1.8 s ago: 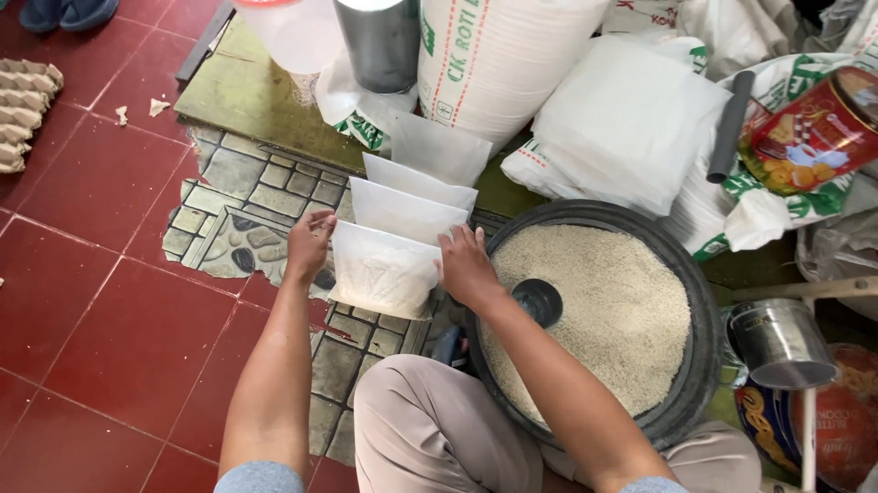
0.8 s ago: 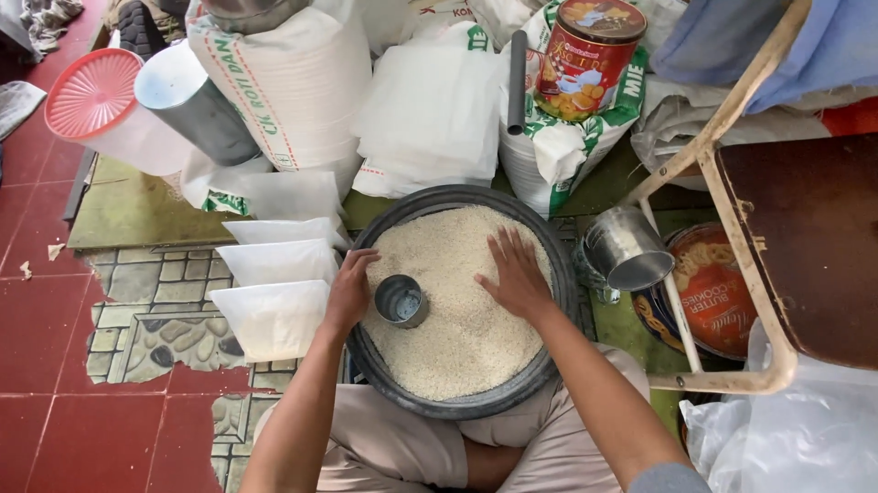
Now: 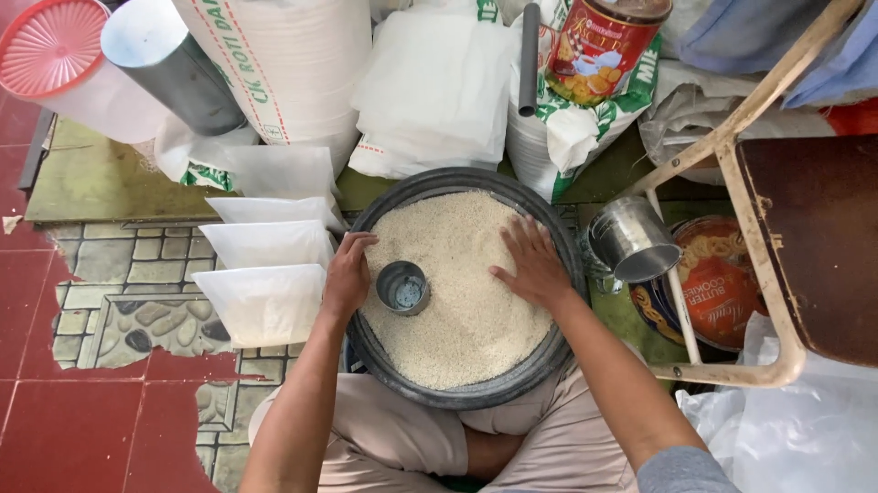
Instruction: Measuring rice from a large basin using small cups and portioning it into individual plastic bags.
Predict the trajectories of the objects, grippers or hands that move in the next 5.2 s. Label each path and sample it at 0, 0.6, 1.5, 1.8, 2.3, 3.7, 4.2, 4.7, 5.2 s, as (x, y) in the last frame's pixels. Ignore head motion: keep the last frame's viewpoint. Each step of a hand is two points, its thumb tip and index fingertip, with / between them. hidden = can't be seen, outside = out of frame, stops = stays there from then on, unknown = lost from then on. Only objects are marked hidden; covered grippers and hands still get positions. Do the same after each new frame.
larger steel measuring cup: (634, 240) (634, 240) (634, 240) (634, 240) (637, 230) (473, 217) (447, 216) stops
green and white patterned mug: (599, 264) (599, 264) (599, 264) (599, 264) (599, 264) (599, 264) (599, 264) (599, 264) (623, 239)
right hand: (491, 267)/(505, 231) (457, 240)/(471, 209) (441, 121)/(449, 106) (513, 184)/(531, 165) (613, 254)/(681, 220) (514, 208)/(518, 223) (472, 208)/(474, 206) (624, 256)/(625, 283) (618, 254)/(606, 269)

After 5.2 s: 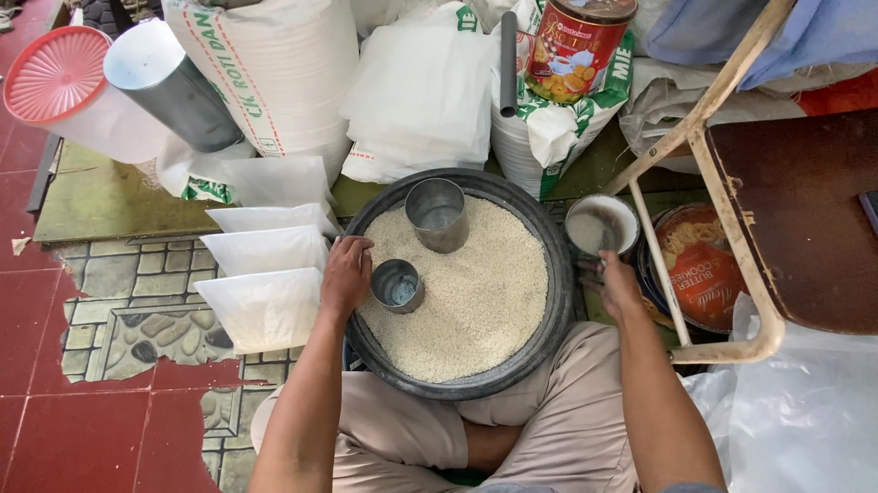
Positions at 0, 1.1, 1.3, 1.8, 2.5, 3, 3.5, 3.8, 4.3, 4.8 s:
small metal measuring cup: (397, 285) (399, 288) (401, 289) (400, 290) (399, 288) (400, 285) (399, 292) (400, 308) (445, 325) (426, 307)
green and white patterned mug: (599, 230) (482, 261) (481, 262) (501, 243) (472, 287) (476, 290) (477, 291) (486, 284) (497, 280) (502, 276)
left hand: (366, 252)/(372, 249) (412, 319)/(386, 259) (410, 316)/(387, 259) (409, 315)/(386, 264) (409, 312)/(387, 258) (409, 311)/(387, 256) (410, 317)/(389, 262) (405, 337)/(396, 277) (452, 352)/(438, 298) (429, 332)/(421, 278)
right hand: (598, 246)/(588, 261) (491, 279)/(530, 213) (489, 281)/(522, 216) (504, 281)/(524, 221) (480, 322)/(484, 262) (510, 280)/(524, 263) (503, 306)/(517, 324) (513, 298)/(517, 321) (520, 298)/(519, 317) (529, 296)/(517, 314)

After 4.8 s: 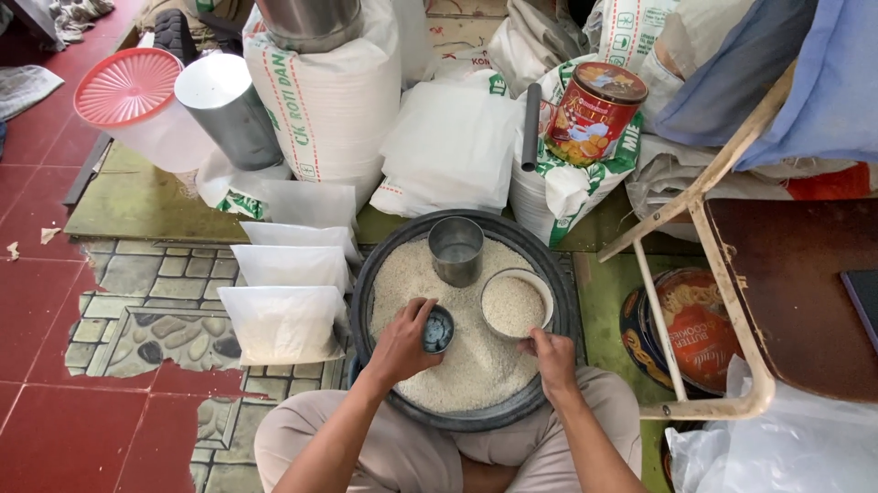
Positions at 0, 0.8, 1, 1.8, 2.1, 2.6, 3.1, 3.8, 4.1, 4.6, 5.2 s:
small metal measuring cup: (436, 329) (435, 329) (435, 327) (438, 324) (437, 320) (432, 309) stops
green and white patterned mug: (516, 304) (503, 305) (502, 303) (505, 302) (506, 295) (511, 290) (498, 280) (485, 271) (485, 269) (482, 266) (480, 262)
left hand: (438, 352)/(436, 300) (450, 363)/(432, 295) (450, 363)/(432, 295) (440, 325)/(425, 289) (450, 354)/(428, 290) (438, 334)/(423, 281) (444, 339)/(426, 284) stops
right hand: (534, 329)/(521, 345) (520, 327)/(513, 346) (520, 325)/(516, 345) (522, 323)/(518, 342) (524, 316)/(522, 333) (513, 314)/(528, 349) (488, 322)/(523, 337) (475, 321)/(503, 325) (476, 318)/(504, 323) (474, 315)/(501, 321) (474, 314)/(497, 315)

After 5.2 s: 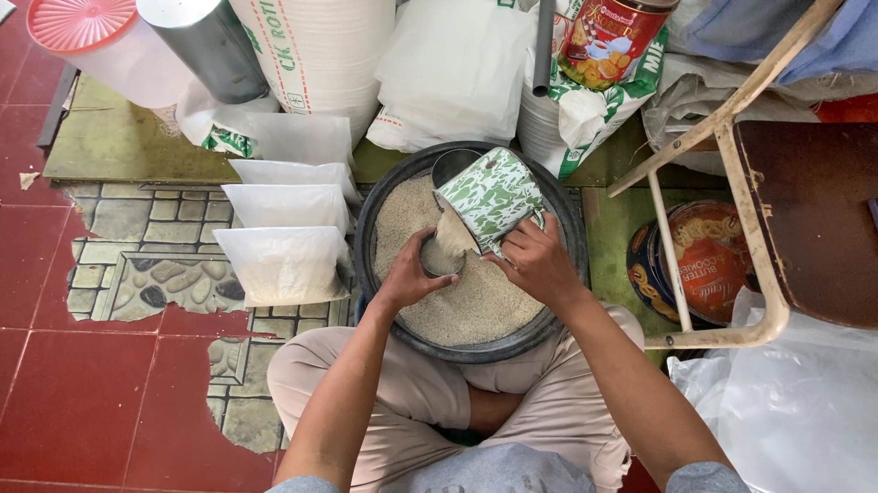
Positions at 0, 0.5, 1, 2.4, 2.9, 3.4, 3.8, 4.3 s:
green and white patterned mug: (490, 200) (488, 197) (486, 197) (572, 190) (626, 198) (611, 210) (620, 208) (619, 212)
gray plastic pipe: (543, 45) (543, 45) (543, 45) (543, 45) (543, 45) (543, 45) (543, 45) (540, 28)
left hand: (457, 283)/(434, 231) (457, 283)/(433, 233) (457, 283)/(433, 233) (414, 279)/(414, 243) (411, 247)/(405, 258) (402, 252)/(407, 247) stops
right hand: (484, 254)/(508, 254) (484, 252)/(507, 255) (486, 251)/(507, 254) (605, 208)/(589, 232) (646, 214)/(633, 219) (624, 223)/(608, 235) (600, 219)/(633, 207) (518, 89)/(524, 61)

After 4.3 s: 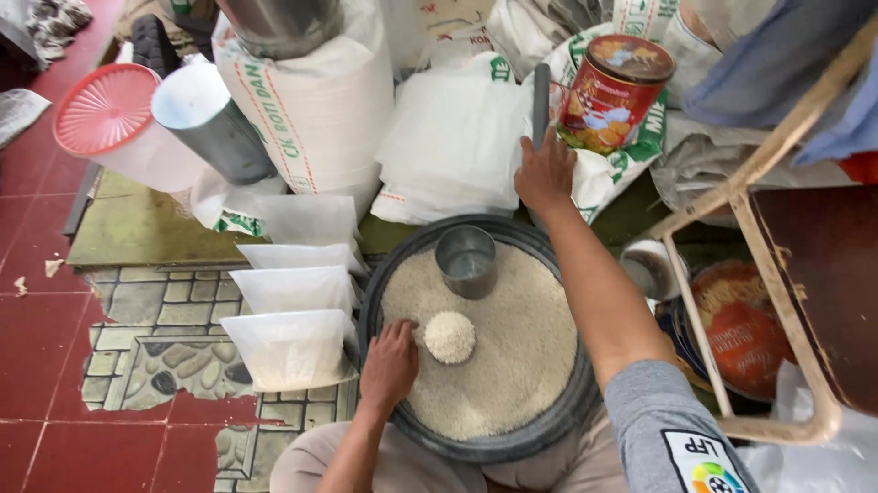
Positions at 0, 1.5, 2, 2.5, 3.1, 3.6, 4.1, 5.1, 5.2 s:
gray plastic pipe: (540, 107) (465, 323) (458, 323) (456, 337) (457, 356) (455, 365) (457, 368) (544, 201) (542, 171)
left hand: (410, 340)/(417, 329) (398, 329)/(407, 289) (406, 320)/(411, 300) (402, 335)/(406, 319) (401, 349)/(405, 333) (405, 353)/(403, 344) (409, 351)/(401, 348) (400, 324)/(399, 306) (402, 327)/(401, 307)
right hand: (522, 166)/(526, 139) (520, 333)/(505, 307) (517, 339)/(501, 317) (516, 344)/(499, 325) (518, 366)/(502, 347) (519, 371)/(502, 353) (518, 374)/(498, 356) (568, 253)/(578, 232) (558, 216)/(566, 201)

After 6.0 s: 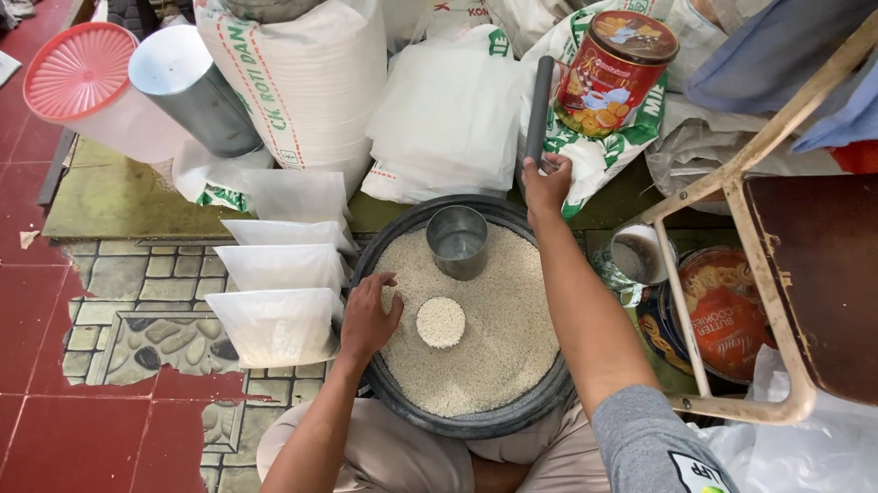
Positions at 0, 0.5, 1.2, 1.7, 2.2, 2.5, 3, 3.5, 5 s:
small metal measuring cup: (440, 322) (440, 322) (440, 322) (462, 331) (506, 337) (522, 334) (518, 330) (530, 300) (493, 270)
larger steel measuring cup: (457, 241) (457, 241) (457, 241) (468, 244) (469, 240) (479, 253) (467, 305) (464, 302) (460, 289)
left hand: (394, 291)/(394, 274) (395, 292)/(394, 275) (396, 306)/(400, 286) (459, 268)/(432, 214) (483, 258)/(453, 200) (491, 278)/(467, 211) (486, 346)/(459, 265) (477, 342)/(436, 267) (478, 325)/(448, 246)
right hand: (529, 157)/(551, 157) (520, 212)/(537, 193) (446, 361)/(467, 290) (449, 353)/(472, 301) (488, 360)/(519, 309) (495, 355)/(537, 307) (491, 352)/(532, 299) (508, 324)/(545, 266) (503, 283)/(497, 236)

